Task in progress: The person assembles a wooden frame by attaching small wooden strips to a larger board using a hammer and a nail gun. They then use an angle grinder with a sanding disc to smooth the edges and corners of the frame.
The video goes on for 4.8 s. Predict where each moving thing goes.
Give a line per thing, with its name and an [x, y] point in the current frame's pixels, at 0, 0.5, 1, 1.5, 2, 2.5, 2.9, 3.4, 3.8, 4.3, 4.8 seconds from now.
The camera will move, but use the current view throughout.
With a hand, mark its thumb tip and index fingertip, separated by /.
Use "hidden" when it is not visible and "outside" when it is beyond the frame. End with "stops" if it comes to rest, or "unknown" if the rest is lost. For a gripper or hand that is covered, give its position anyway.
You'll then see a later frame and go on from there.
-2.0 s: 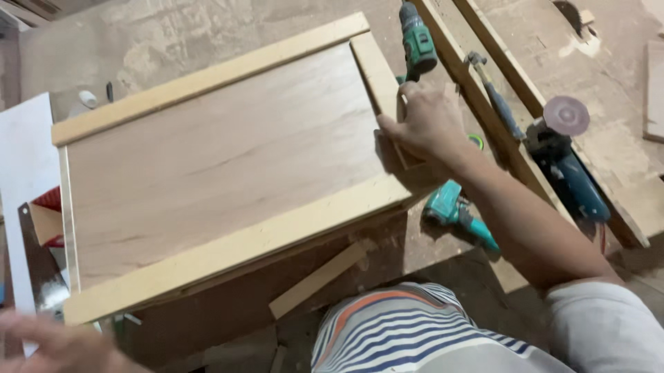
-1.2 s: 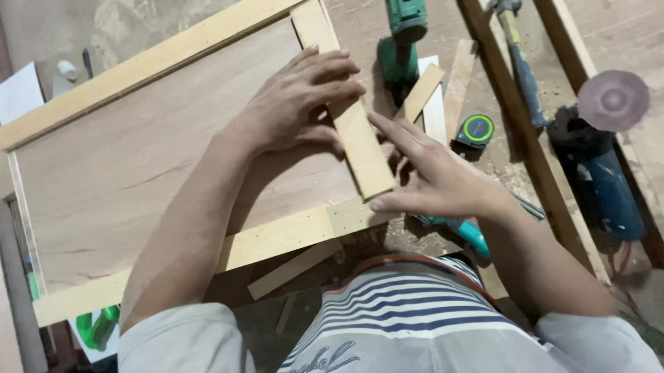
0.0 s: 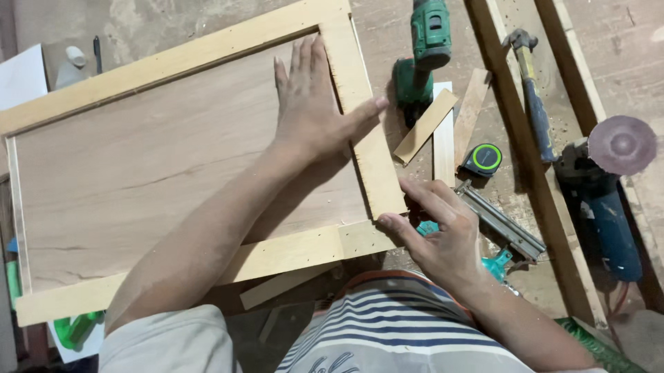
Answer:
light wooden strip: [363, 116] [367, 133] [366, 132] [359, 122] [352, 120] [363, 115] [365, 121] stops
claw hammer with yellow handle: [533, 95] [533, 95] [533, 95] [533, 95] [533, 95] [560, 45] outside outside [406, 15] [458, 35] [468, 207]
left hand: [387, 105]/[325, 36] [380, 104]/[345, 40] [382, 100]/[353, 41] [383, 110]/[348, 40] [368, 108]/[341, 37] [383, 109]/[348, 39] [386, 108]/[353, 45] [387, 108]/[353, 48] [391, 106]/[355, 52] [377, 135]/[368, 63] [363, 191]/[390, 148]
right hand: [383, 216]/[395, 178] [390, 216]/[393, 183] [391, 212]/[394, 182] [423, 153]/[430, 127] [483, 150]/[497, 135] [551, 64]/[556, 55] outside outside [420, 27]/outside [463, 60]/[456, 8] [506, 228]/[469, 192]

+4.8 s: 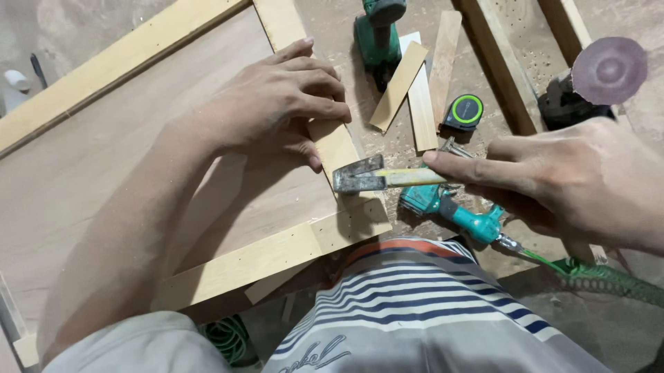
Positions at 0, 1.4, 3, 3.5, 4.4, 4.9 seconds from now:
light wooden strip: [313, 104] [313, 103] [321, 105] [312, 117] [312, 113] [316, 109]
claw hammer with yellow handle: [436, 176] hidden [387, 99] [386, 59] [369, 52] [499, 59]
left hand: [325, 176]/[348, 123] [326, 171]/[358, 128] [324, 167]/[347, 123] [311, 159]/[335, 88] [312, 156]/[334, 89] [326, 181]/[357, 122]

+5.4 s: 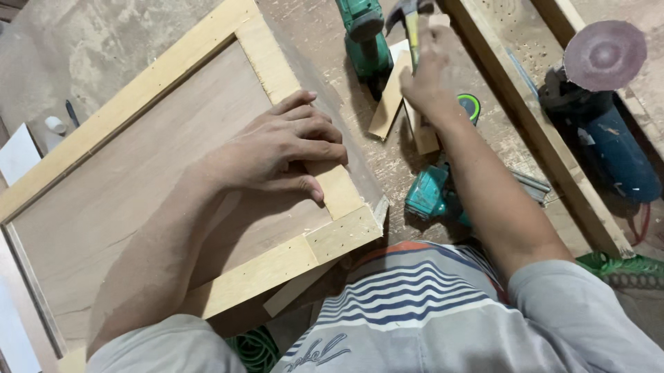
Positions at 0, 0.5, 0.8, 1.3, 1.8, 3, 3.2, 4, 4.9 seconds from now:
claw hammer with yellow handle: [416, 60] [418, 46] [419, 69] stops
teal pneumatic nail gun: [446, 197] [446, 197] [453, 196] [523, 165] [435, 168] [346, 106] [292, 69] [266, 3] outside
left hand: [323, 197]/[347, 160] [322, 196]/[347, 153] [317, 202]/[344, 156] [310, 155]/[316, 86] [307, 151]/[293, 64] [261, 90]/[237, 37] [243, 91]/[237, 50] [239, 89]/[222, 44] [207, 85]/[185, 59]
right hand: [408, 68]/[419, 16] [378, 82]/[394, 66] [444, 225]/[466, 191] [520, 206]/[527, 163] [459, 215]/[442, 165] [391, 162]/[409, 128] [346, 108]/[350, 79] [314, 24]/[341, 1] [301, 2]/outside

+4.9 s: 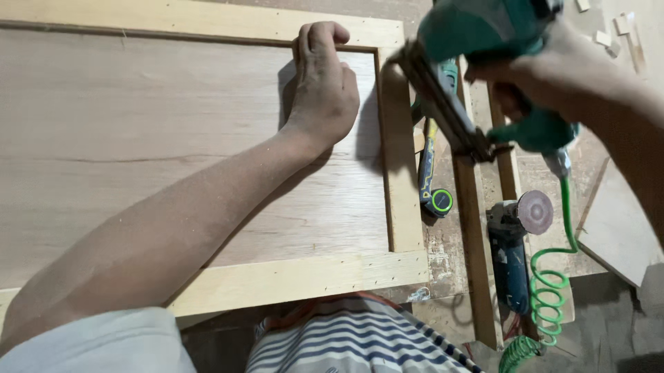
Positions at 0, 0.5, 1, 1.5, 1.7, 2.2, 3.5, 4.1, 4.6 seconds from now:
plywood box with wooden frame: [182, 155] [182, 155] [182, 155] [182, 155] [182, 155] [182, 155] [182, 155] [208, 159] [183, 204]
teal pneumatic nail gun: [488, 57] [508, 126] [518, 224] [618, 225] [577, 247] [545, 347] outside [456, 274] [424, 258]
left hand: [337, 71]/[346, 40] [338, 71]/[346, 44] [344, 64]/[347, 35] [446, 116]/[444, 92] [483, 305]/[496, 245] outside/[484, 366] outside [388, 294]/[375, 261] [415, 281]/[381, 239]
right hand: [473, 77]/[499, 87] [495, 165]/[509, 171] [511, 266]/[496, 227] [597, 241]/[584, 235] [584, 253]/[558, 256] [532, 327]/[516, 317] [516, 336]/[499, 325] [457, 300]/[451, 284] [418, 284]/[427, 249]

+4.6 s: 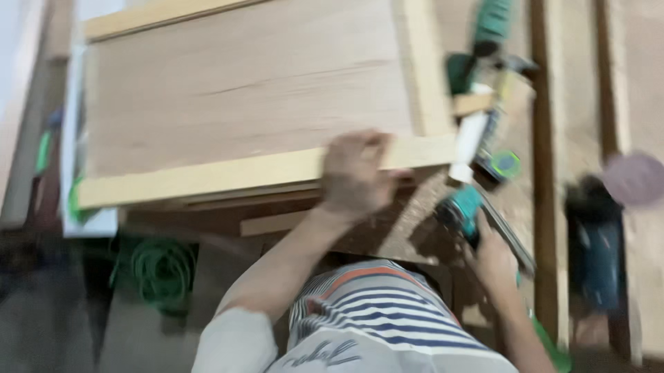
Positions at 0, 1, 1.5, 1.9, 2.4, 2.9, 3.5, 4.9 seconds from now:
plywood box with wooden frame: [254, 88] [150, 97] [163, 90] [176, 97] [235, 101] [235, 101] [235, 101] [272, 86]
light wooden strip: [285, 222] [285, 215] [148, 191] [74, 109] [105, 115] [109, 113] [116, 113] [245, 198]
teal pneumatic nail gun: [472, 220] [463, 236] stops
left hand: [411, 173]/[393, 138] [30, 194]/[20, 181] [69, 150]/[80, 126] [45, 102]/[64, 77] [103, 89]/[93, 61] [104, 85]/[99, 59] [86, 34]/outside [162, 182]/[140, 136]
right hand: [460, 243]/[479, 212] [307, 220]/[309, 204] [135, 243]/[161, 230] [72, 136]/[99, 104] [84, 137]/[91, 108] [69, 145]/[92, 100] [187, 168]/[208, 159] [483, 130]/[511, 128]

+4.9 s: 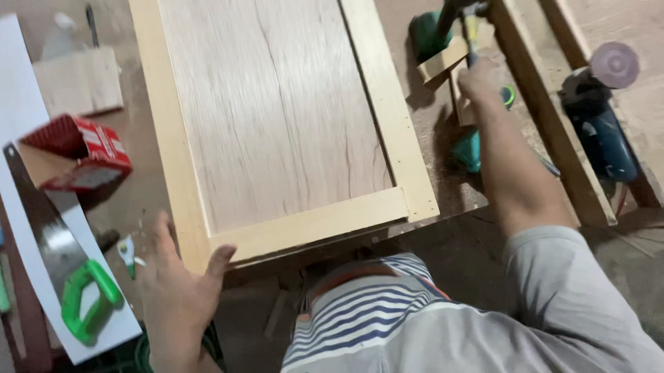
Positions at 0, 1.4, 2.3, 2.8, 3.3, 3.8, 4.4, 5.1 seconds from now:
plywood box with wooden frame: [280, 104] [277, 123] stops
light wooden strip: [308, 225] [311, 232] [317, 222] [308, 227] [300, 221] [300, 221] [302, 221] [334, 206]
claw hammer with yellow handle: [472, 52] [464, 274] [427, 160] [409, 215] stops
blue angle grinder with sanding disc: [600, 119] [600, 119] [600, 119] [584, 119] [570, 188] [552, 275] [539, 273] [476, 239]
left hand: [235, 246]/[173, 215] [339, 252]/[329, 217] [345, 246]/[336, 214] [352, 243]/[326, 209] [461, 325]/[464, 292] outside/[460, 322] [359, 244]/[353, 207] [396, 226]/[389, 191]
right hand: [462, 68]/[483, 56] [470, 297]/[476, 261] [425, 178]/[436, 160] [400, 120]/[411, 113] [576, 244]/[564, 215] [526, 305]/[516, 296] [602, 304]/[553, 272] [495, 252]/[482, 233]

